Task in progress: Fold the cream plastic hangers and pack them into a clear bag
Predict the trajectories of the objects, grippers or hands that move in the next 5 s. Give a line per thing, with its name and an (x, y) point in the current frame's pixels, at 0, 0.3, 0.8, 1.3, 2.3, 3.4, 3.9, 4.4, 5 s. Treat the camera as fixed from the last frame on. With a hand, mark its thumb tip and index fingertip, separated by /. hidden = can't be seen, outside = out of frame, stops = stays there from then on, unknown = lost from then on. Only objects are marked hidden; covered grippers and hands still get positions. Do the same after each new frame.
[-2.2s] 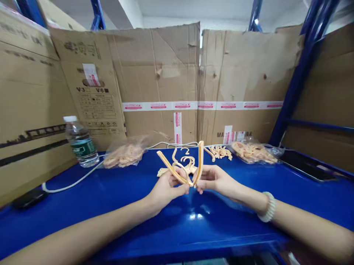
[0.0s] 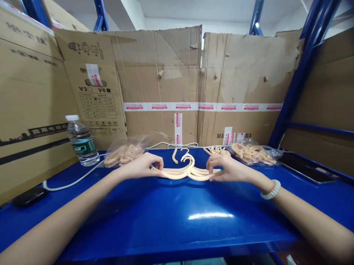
left hand: (164, 174)/(161, 173) (166, 180)/(163, 179) (170, 176)/(167, 176) (168, 173)/(169, 170) (168, 172)/(170, 174) (168, 174)/(172, 173) (160, 176)/(171, 170) (173, 155)/(171, 154) (178, 156)/(175, 155)
right hand: (210, 180)/(212, 176) (210, 185)/(211, 182) (212, 175)/(211, 174) (213, 172)/(207, 167) (220, 169)/(215, 166) (218, 172)/(213, 168) (215, 171)/(213, 165) (192, 150)/(197, 153) (181, 149)/(183, 148)

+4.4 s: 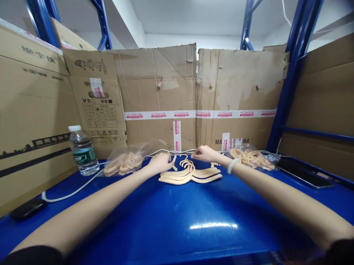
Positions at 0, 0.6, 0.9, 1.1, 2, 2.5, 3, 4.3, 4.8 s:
cream plastic folding hanger: (174, 162) (173, 165) (172, 155) (176, 152) (178, 177) (181, 181) stops
cream plastic hanger hook: (185, 156) (181, 155) (188, 152) (191, 151) (194, 165) (193, 168) (195, 170) (189, 176) (187, 175)
left hand: (172, 162)/(171, 161) (177, 163)/(175, 162) (176, 155)/(174, 155) (177, 154)/(176, 155) (183, 179)/(175, 177) (185, 183)/(176, 183) (185, 186)/(176, 185) (194, 194)/(185, 182) (193, 191)/(183, 182)
right hand: (191, 157)/(197, 159) (181, 156)/(183, 155) unknown

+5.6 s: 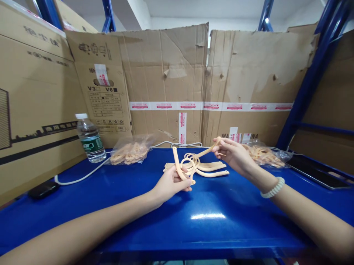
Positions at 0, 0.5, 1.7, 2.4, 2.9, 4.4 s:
cream plastic folding hanger: (199, 174) (199, 174) (199, 174) (199, 174) (199, 174) (193, 159)
cream plastic folding hanger: (184, 174) (183, 172) (192, 179) (193, 171) (190, 155) (192, 162)
stack of cream plastic hangers: (196, 166) (196, 166) (196, 166) (196, 166) (196, 166) (192, 155)
cream plastic hanger arm: (206, 152) (203, 155) (206, 164) (213, 163) hidden hidden
left hand: (198, 182)/(186, 172) (194, 181)/(186, 169) (196, 183)/(186, 168) (191, 173)/(180, 166) (172, 153)/(169, 151) (169, 165)/(173, 165)
right hand: (220, 140)/(215, 140) (199, 172)/(199, 159) (196, 184)/(195, 175) (195, 174)/(200, 172) (218, 163)/(220, 161) (218, 161)/(216, 163)

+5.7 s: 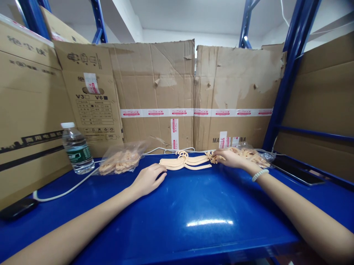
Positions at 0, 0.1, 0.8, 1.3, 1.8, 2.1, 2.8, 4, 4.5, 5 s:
cream plastic folding hanger: (185, 167) (185, 167) (185, 167) (185, 167) (185, 167) (185, 167) (184, 167) (181, 160) stops
small cream hanger extension clip: hidden hidden hidden hidden hidden hidden (217, 156) (208, 142) (217, 154) hidden
left hand: (165, 173)/(168, 173) (165, 173)/(168, 173) (165, 174)/(168, 173) (163, 174)/(166, 171) (164, 174)/(167, 168) (164, 175)/(167, 168) (163, 174)/(168, 170) (161, 168)/(162, 168) stops
right hand: (218, 158)/(212, 158) (215, 162)/(210, 161) (216, 157)/(211, 158) (221, 155)/(217, 158) (224, 154)/(221, 155) (220, 157)/(216, 157) (219, 158)/(216, 159) (208, 155)/(210, 153) (208, 162)/(211, 160) unknown

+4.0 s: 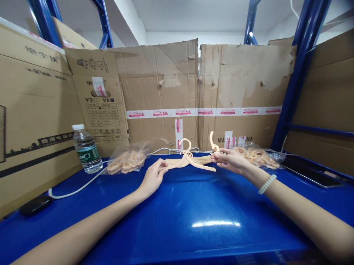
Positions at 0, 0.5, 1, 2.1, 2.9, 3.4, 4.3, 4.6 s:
cream plastic folding hanger: (186, 160) (185, 160) (186, 162) (183, 156) (185, 162) (189, 180) (187, 172) (187, 172)
small cream hanger extension clip: (213, 142) (222, 154) hidden (221, 151) (231, 148) (236, 179) (230, 173) (229, 173)
left hand: (166, 168)/(167, 168) (165, 168)/(169, 167) (165, 168)/(169, 168) (163, 169)/(170, 168) (162, 165)/(164, 167) (165, 180)/(167, 183) (166, 174)/(167, 177) (166, 174)/(166, 176)
right hand: (213, 155)/(215, 153) (214, 162)/(216, 160) unknown

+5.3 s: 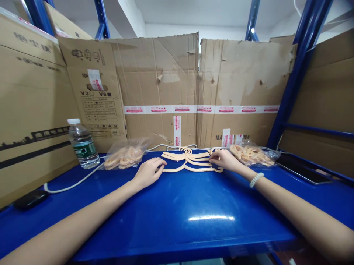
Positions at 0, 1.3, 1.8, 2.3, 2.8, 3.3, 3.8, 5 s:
cream plastic folding hanger: (187, 160) (186, 160) (187, 156) (183, 148) (178, 152) (179, 154) stops
small cream hanger extension clip: hidden hidden hidden hidden hidden (218, 155) (223, 144) (213, 150)
left hand: (163, 165)/(166, 167) (163, 167)/(167, 169) (161, 164)/(166, 163) (166, 161)/(170, 153) (164, 164)/(168, 163) stops
right hand: (211, 161)/(209, 162) (209, 164)/(209, 165) (212, 160)/(216, 159) (206, 157)/(213, 157) (216, 147)/(213, 149) (222, 156)/(215, 157) (226, 140)/(223, 140) (207, 157)/(210, 158)

